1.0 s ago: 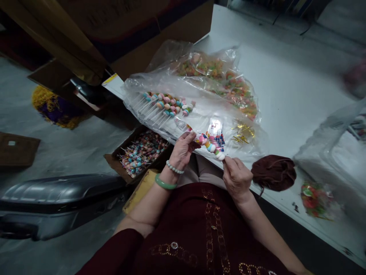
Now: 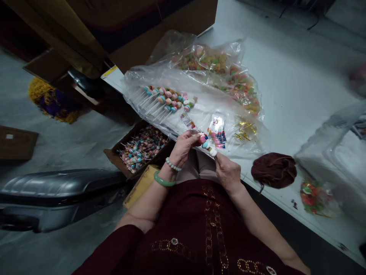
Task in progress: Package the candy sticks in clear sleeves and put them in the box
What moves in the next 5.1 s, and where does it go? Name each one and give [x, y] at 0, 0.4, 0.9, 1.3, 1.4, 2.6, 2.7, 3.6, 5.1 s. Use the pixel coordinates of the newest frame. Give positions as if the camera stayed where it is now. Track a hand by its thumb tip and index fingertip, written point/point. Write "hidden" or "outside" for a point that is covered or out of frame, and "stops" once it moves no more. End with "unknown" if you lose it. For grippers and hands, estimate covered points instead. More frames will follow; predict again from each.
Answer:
pastel marshmallow candy stick: [208, 145] [205, 147] [206, 145] [200, 145] [200, 145] [203, 146] stops
clear printed sleeve: [192, 128] [194, 128] [193, 132] [186, 133] [186, 133] [195, 132] [195, 133] [192, 132] [197, 136]
left hand: [202, 135]/[200, 136] [200, 136]/[201, 140] [202, 137]/[202, 138] [191, 128]/[189, 132] [192, 129]/[189, 132] [202, 139]/[202, 141] [202, 138]/[202, 141] [198, 136]/[197, 135] [199, 131]/[203, 134]
right hand: [216, 158]/[213, 159] [211, 159]/[209, 161] [209, 156]/[208, 158] [207, 156]/[205, 158] [208, 156]/[206, 158] [209, 157]/[208, 160] [208, 158]/[207, 160] [207, 158]/[206, 162] [208, 152]/[207, 155]

